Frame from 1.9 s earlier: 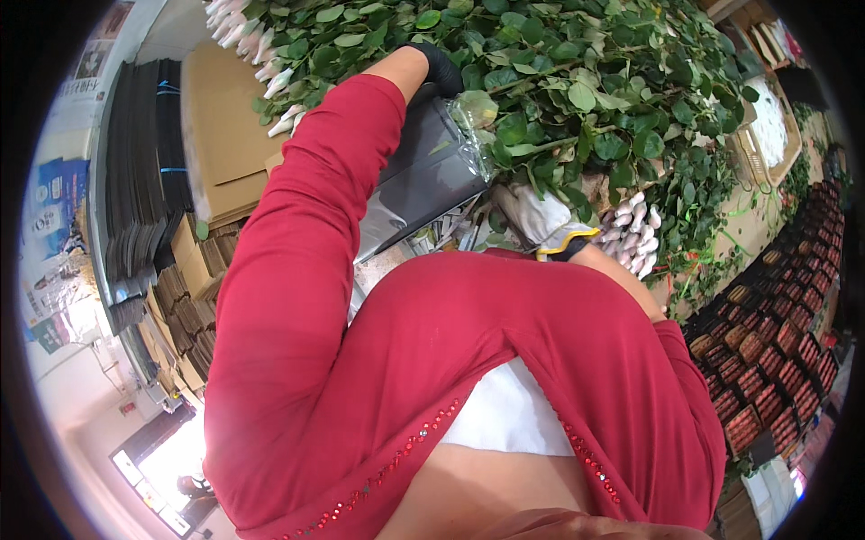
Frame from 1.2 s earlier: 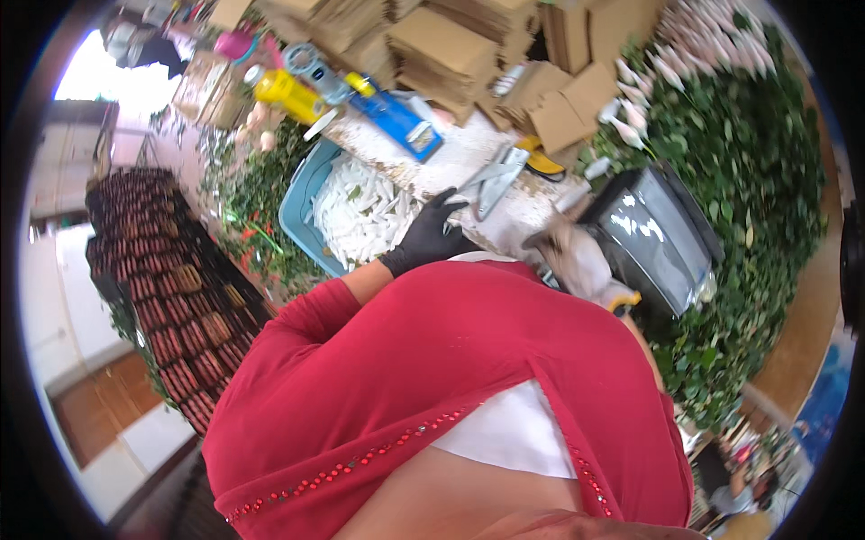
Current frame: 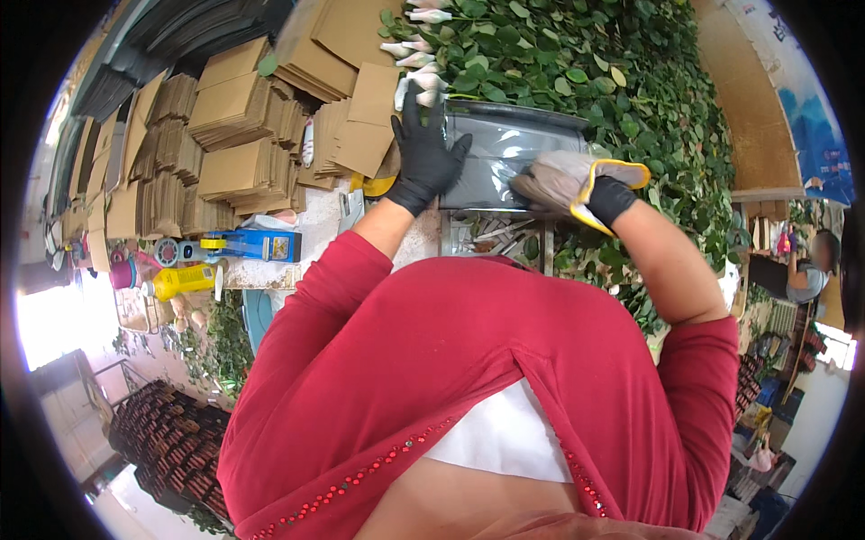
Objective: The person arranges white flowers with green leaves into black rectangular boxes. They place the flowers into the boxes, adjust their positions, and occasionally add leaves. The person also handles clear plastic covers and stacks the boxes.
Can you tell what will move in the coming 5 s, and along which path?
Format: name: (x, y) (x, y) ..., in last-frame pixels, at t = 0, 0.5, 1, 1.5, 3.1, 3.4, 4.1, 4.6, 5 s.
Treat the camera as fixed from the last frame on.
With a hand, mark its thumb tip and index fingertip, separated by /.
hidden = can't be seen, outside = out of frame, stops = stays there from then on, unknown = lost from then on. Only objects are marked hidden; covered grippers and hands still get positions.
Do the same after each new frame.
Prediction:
rose bouquet in black wrap and clear plastic: (514, 158) (514, 162) (658, 166) (721, 284) outside (632, 522) (638, 521) hidden hidden
left hand: (466, 135)/(446, 94) (415, 162)/(414, 154) (597, 94)/(627, 122) (656, 243)/(688, 207) (605, 524)/(600, 528) (655, 487)/(660, 487) (642, 462)/(654, 452) (580, 429)/(587, 418) (397, 156)/(378, 127)
right hand: (523, 193)/(533, 183) (446, 215)/(435, 198) (706, 113)/(681, 59) (736, 328)/(715, 306) outside outside outside (686, 459)/(687, 419) (547, 250)/(520, 246)

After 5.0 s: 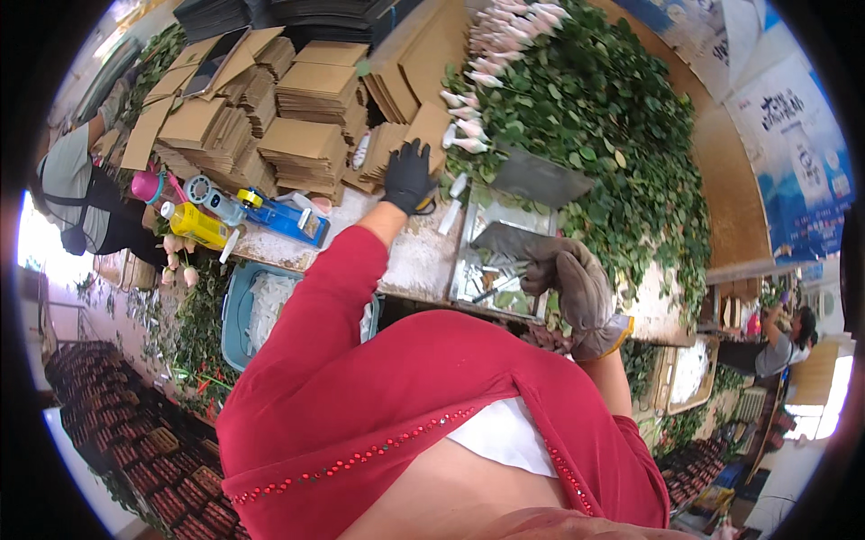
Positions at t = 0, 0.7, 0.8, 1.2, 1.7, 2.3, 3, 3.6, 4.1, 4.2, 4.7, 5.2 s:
small brown cardboard insert: (422, 151) (385, 178) (399, 208) (424, 211) (568, 169) (545, 186) (522, 182) (513, 202) stops
black corrugated wrapper with clear film: hidden outside outside outside (543, 146) (528, 225) (530, 210) (541, 199) (528, 203) (538, 193) stops
single long-stemmed pale rose: hidden hidden hidden hidden hidden hidden hidden hidden hidden hidden (573, 127) (593, 124)
left hand: (439, 185)/(432, 155) (396, 220)/(393, 225) (406, 244)/(406, 248) (394, 262)/(397, 267) (511, 202)/(522, 192) (465, 245)/(480, 230) (461, 242)/(480, 219) (478, 256)/(493, 231) (476, 278)/(487, 254) (478, 281)/(487, 257) (478, 257)/(490, 242) (529, 135)/(535, 130)
right hand: (563, 260)/(542, 255) outside outside outside (628, 256)/(611, 246) (521, 237)/(526, 245) (501, 234)/(502, 252) (540, 256)/(541, 253) (580, 175)/(569, 167) (588, 179)/(582, 167) (652, 157)/(649, 142) (642, 183)/(642, 171)

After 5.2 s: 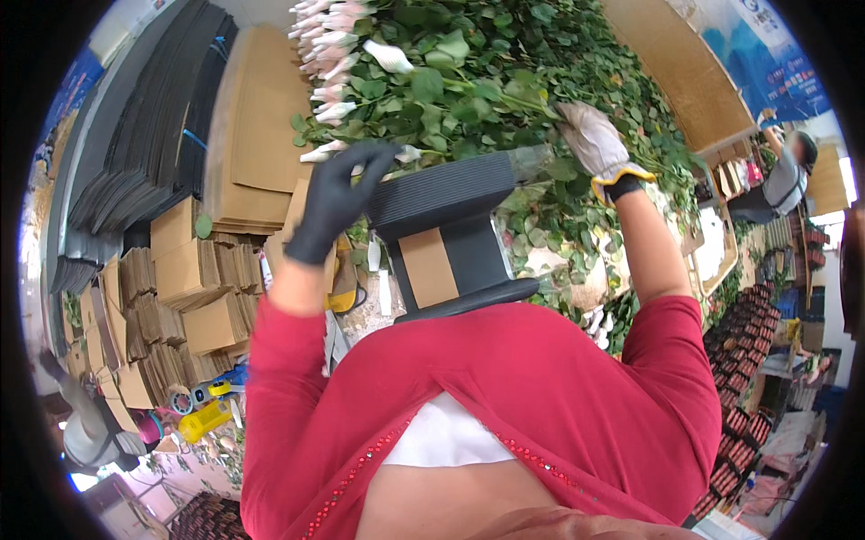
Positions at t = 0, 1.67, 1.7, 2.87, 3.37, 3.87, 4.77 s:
single long-stemmed pale rose: (466, 84) (495, 270) (494, 269) (466, 283) stops
small bunch of pale leafy roses: hidden hidden hidden (435, 11) outside outside (772, 151)
left hand: (393, 175)/(398, 161) (434, 316)/(445, 302) (434, 315)/(446, 300) (425, 312)/(437, 287) (365, 278)/(368, 269) (381, 173)/(384, 133) (437, 287)/(446, 269)
right hand: (564, 124)/(557, 107) (516, 98)/(512, 77) (514, 69)/(510, 45) (468, 65)/(472, 49) outside unknown

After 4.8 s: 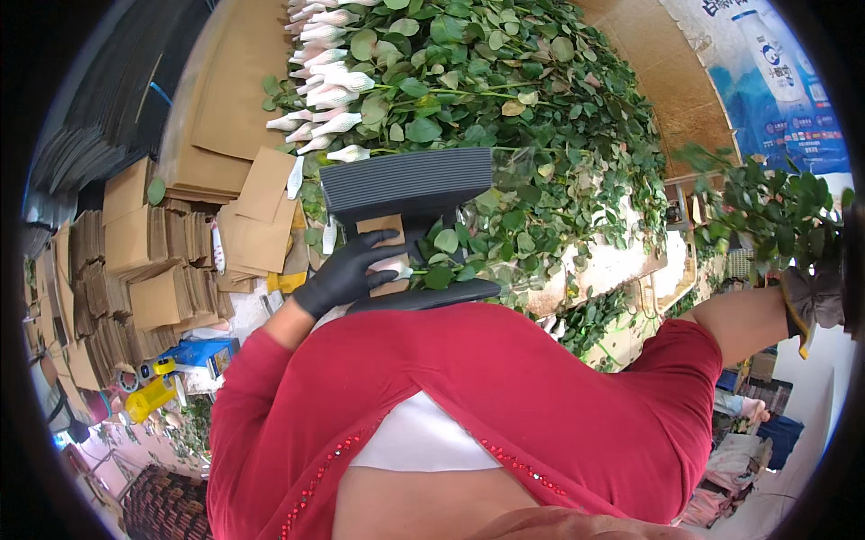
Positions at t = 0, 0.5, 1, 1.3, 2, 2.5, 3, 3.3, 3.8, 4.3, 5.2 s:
small bunch of pale leafy roses: (764, 209) (430, 239) (421, 240) (433, 234) (415, 248) (405, 244) (397, 249) (394, 251) (418, 241) (397, 245) (407, 244)
bunch of white mesh bud sleeves: hidden (388, 248) (376, 252) (395, 251) (381, 257) (378, 254) (374, 257) (374, 262) (387, 257) (272, 285) (248, 371)
left hand: (394, 278)/(406, 260) (386, 294)/(391, 275) (388, 296)/(390, 254) (388, 298)/(393, 258) (387, 274)/(387, 238) (388, 279)/(386, 243) (375, 274)/(376, 241) (382, 270)/(376, 231) (379, 236)/(377, 237) (254, 261)/(252, 251) (386, 293)/(387, 262)
right hand: (767, 180)/(771, 145) (431, 250)/(410, 231) (431, 241)/(397, 219) (454, 233)/(434, 221) (419, 231)/(398, 215) (410, 232)/(408, 226) (400, 230)/(386, 211) (412, 282)/(381, 243) (432, 279)/(405, 244) (420, 279)/(390, 238) (432, 261)/(423, 251)

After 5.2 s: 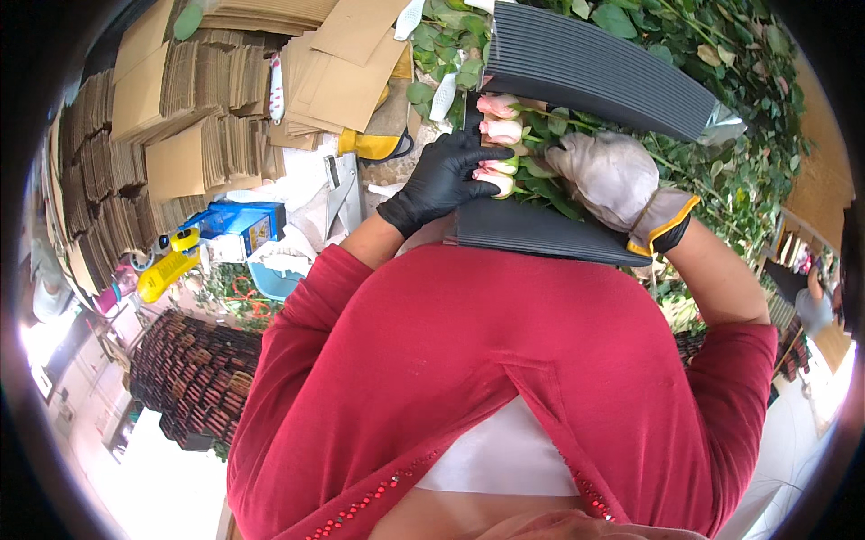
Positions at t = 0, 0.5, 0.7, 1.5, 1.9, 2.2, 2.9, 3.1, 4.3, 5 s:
small bunch of pale leafy roses: (534, 139) (516, 140) (504, 134) (490, 143) (522, 143) (529, 154) stops
pair of pale leafy roses: hidden hidden hidden hidden hidden hidden hidden (662, 173) (599, 153) (544, 125)
left hand: (494, 190)/(507, 155) (487, 194)/(501, 155) (484, 184)/(504, 151) (473, 149)/(491, 124) (482, 145)/(496, 131) (486, 152)/(501, 143) (491, 139)/(510, 113) (489, 131)/(502, 113) (512, 132)/(516, 114) (506, 157)/(513, 128)
right hand: (568, 177)/(561, 160) (538, 169)/(549, 157) (528, 152)/(524, 137) (557, 148)/(550, 127) (630, 177)/(633, 162) unknown

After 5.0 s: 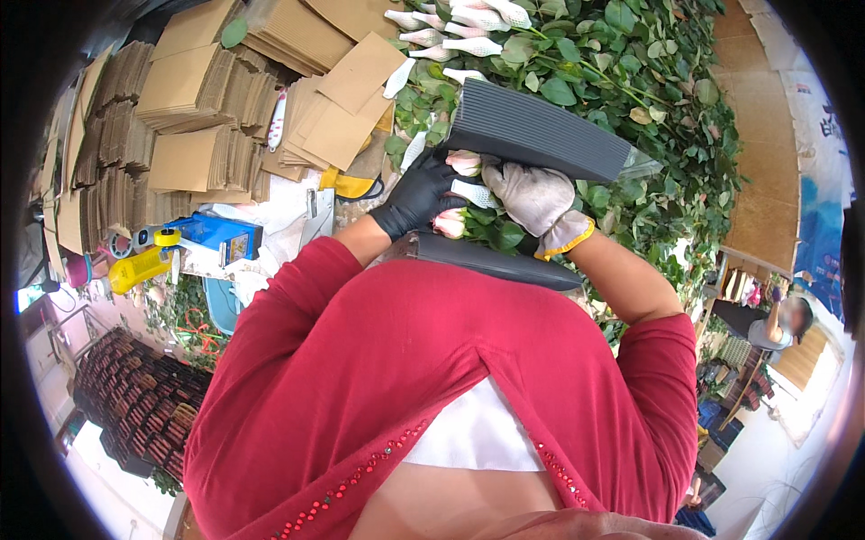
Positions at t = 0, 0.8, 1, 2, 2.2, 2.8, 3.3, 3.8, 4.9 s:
left hand: (459, 208)/(467, 183) (455, 200)/(468, 174) (392, 185)/(399, 169) (443, 237)/(462, 195) (434, 210)/(445, 187) (449, 217)/(464, 192) (464, 190)/(475, 168) (443, 163)/(475, 155) unknown
right hand: (505, 179)/(494, 159) (469, 212)/(470, 196) (497, 209)/(482, 178) (477, 225)/(486, 218) (471, 225)/(478, 222) (450, 234)/(469, 232) (500, 160)/(508, 137) unknown

